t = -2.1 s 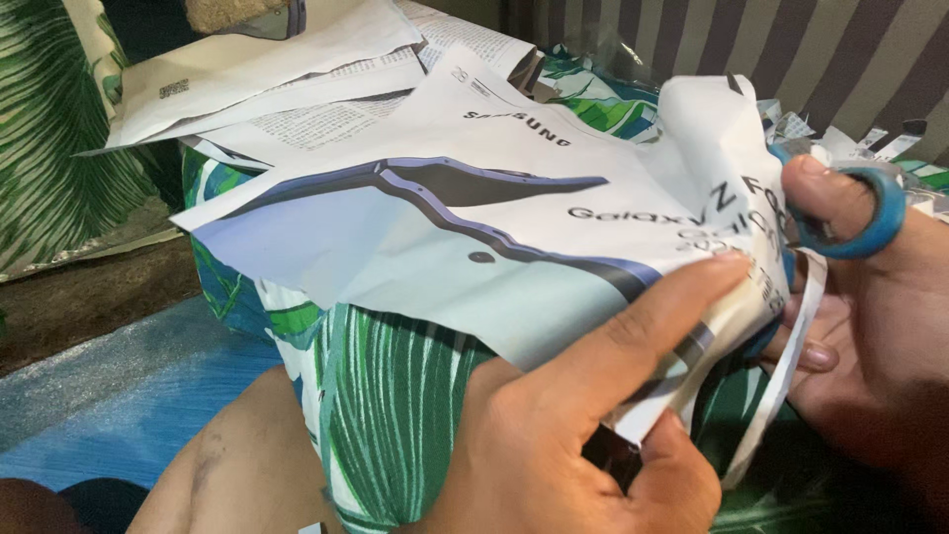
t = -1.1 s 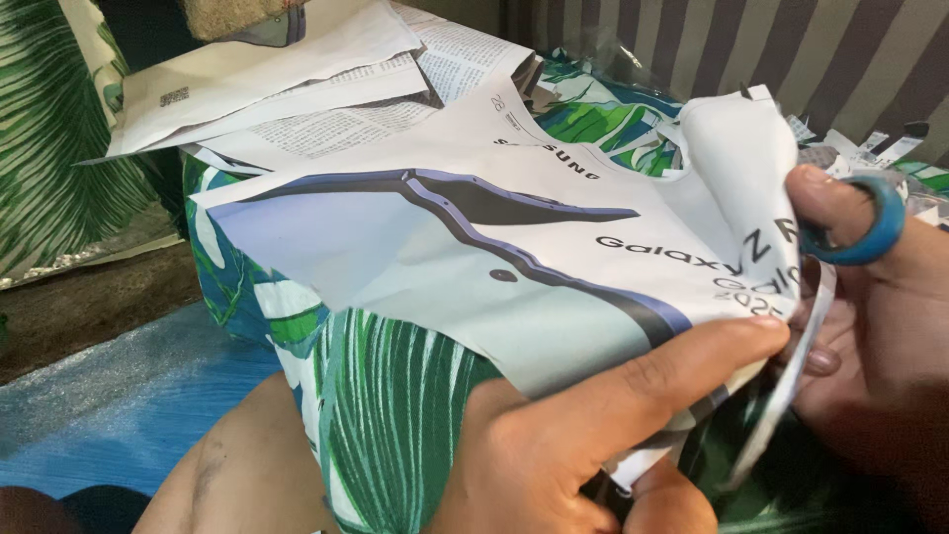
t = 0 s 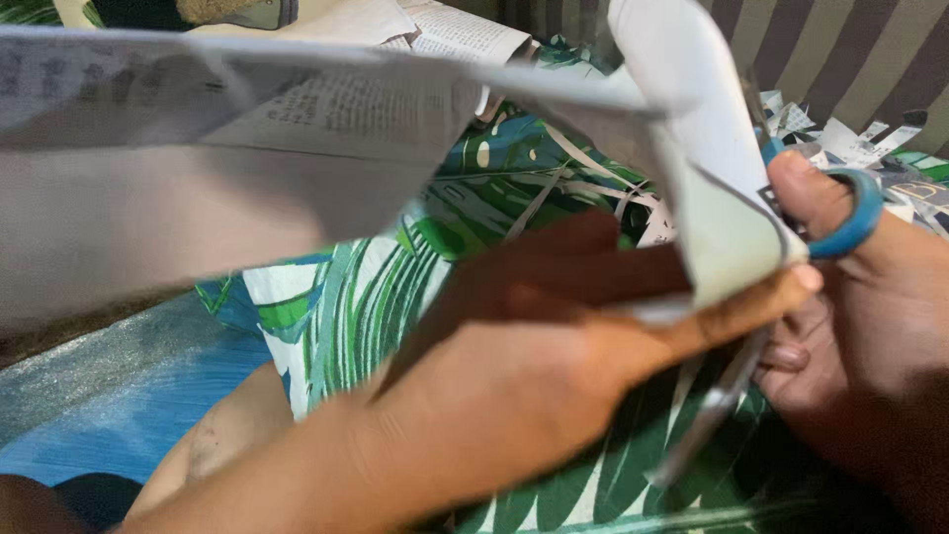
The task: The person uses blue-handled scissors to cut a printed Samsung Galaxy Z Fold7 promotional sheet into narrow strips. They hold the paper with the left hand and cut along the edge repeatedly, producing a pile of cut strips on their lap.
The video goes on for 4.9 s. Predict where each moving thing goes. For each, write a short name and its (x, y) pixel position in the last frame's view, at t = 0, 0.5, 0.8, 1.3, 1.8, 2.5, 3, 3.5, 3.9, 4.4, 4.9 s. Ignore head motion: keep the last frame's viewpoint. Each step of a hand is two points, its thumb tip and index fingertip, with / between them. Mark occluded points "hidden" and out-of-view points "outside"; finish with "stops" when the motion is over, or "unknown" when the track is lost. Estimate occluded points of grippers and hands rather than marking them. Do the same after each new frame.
blue-handled scissors: (801, 215) (726, 223) (718, 231) (691, 244) (685, 245) (677, 247) (678, 235) (687, 243) (674, 239) stops
Samsung Galaxy promotional sheet: (415, 126) (563, 53) (428, 47) (432, 69) (448, 83) (442, 93) (417, 96) (432, 99) (413, 96) (407, 110) (398, 110)
long white paper strips: (730, 383) (723, 350) (737, 367) (719, 391) (701, 415) (687, 415) (691, 413) (701, 427) (691, 430) (688, 435) (683, 432)
left hand: (641, 323)/(782, 283) (533, 158)/(644, 160) (547, 150)/(535, 11) (565, 66)/(559, 16) (587, 132)/(541, 67) (594, 116)/(542, 40) (571, 105)/(539, 49) (625, 115)/(590, 72) (613, 97)/(579, 73) (600, 91)/(574, 86) (585, 85)/(562, 78)
right hand: (790, 155)/(701, 216) (760, 170)/(714, 238) (748, 191)/(720, 261) (717, 235)/(690, 308) (697, 228)/(660, 321) (683, 249)/(675, 358) (688, 255)/(673, 358) (686, 253)/(675, 311) (676, 280)/(667, 342) (669, 277)/(656, 318) (662, 284)/(660, 308)

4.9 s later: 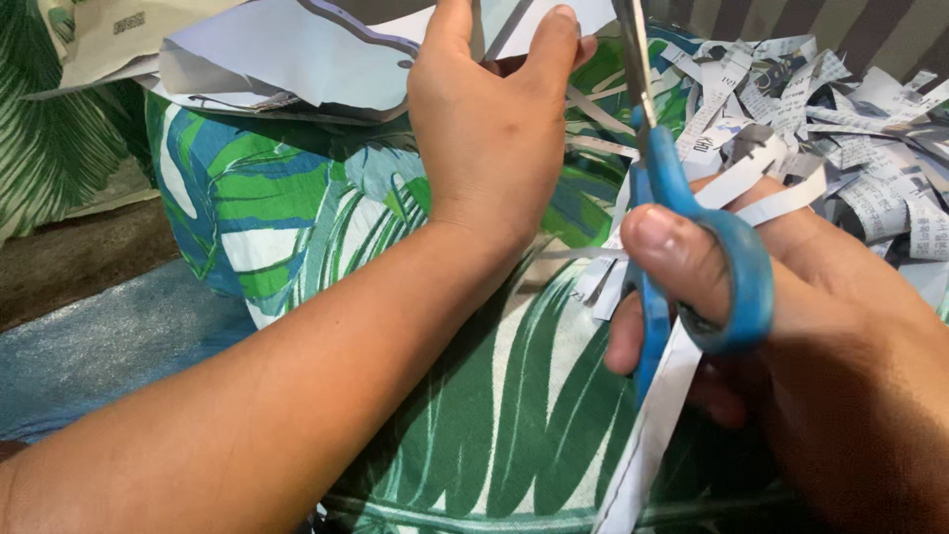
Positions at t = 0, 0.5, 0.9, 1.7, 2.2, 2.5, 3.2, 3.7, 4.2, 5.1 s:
blue-handled scissors: (661, 175) (656, 180) (647, 182) (661, 171) (655, 175) (659, 171) (662, 167) (673, 153) (670, 155) (682, 141)
Samsung Galaxy promotional sheet: (371, 44) (374, 36) (380, 31) (371, 31) (370, 36) (370, 33) (368, 32) (371, 27) (375, 30) (392, 26)
long white paper strips: (673, 371) (669, 375) (665, 376) (668, 371) (666, 374) (668, 369) (674, 363) (679, 344) (681, 356) (682, 337)
left hand: (567, 8)/(544, 4) (560, 2)/outside (565, 17)/outside (587, 15)/outside (578, 7)/(559, 6) (593, 7)/(577, 10) (589, 7)/(571, 16) (614, 13)/(591, 14) (612, 9)/(591, 19) (633, 21)/(601, 18)
right hand: (650, 218)/(651, 251) (629, 211)/(646, 239) (631, 222)/(644, 246) (639, 217)/(647, 226) (637, 220)/(642, 230) (645, 215)/(640, 233) (655, 219)/(652, 309) (692, 171)/(664, 272) (654, 192)/(653, 219) (691, 168)/(658, 261)

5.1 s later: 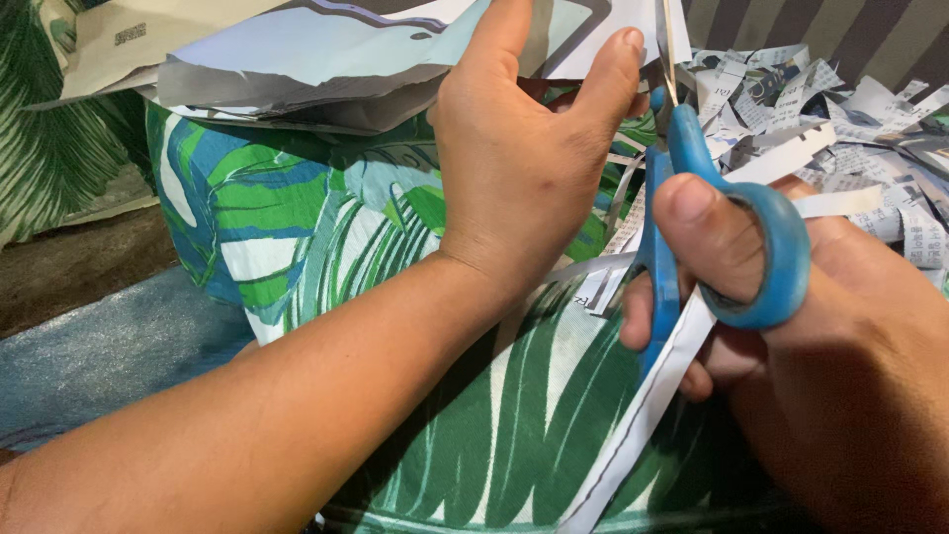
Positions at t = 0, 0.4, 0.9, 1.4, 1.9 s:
blue-handled scissors: (682, 153) (684, 158) (678, 161) (696, 147) (697, 138)
left hand: (635, 37)/(604, 33) (638, 39)/(611, 37) (636, 34)/(606, 38) (643, 41)/(614, 51) (660, 46)/(623, 39)
right hand: (691, 179)/(658, 269) (683, 200)/(670, 275) (667, 194)/(676, 246) (713, 169)/(687, 273) (708, 158)/(654, 242)

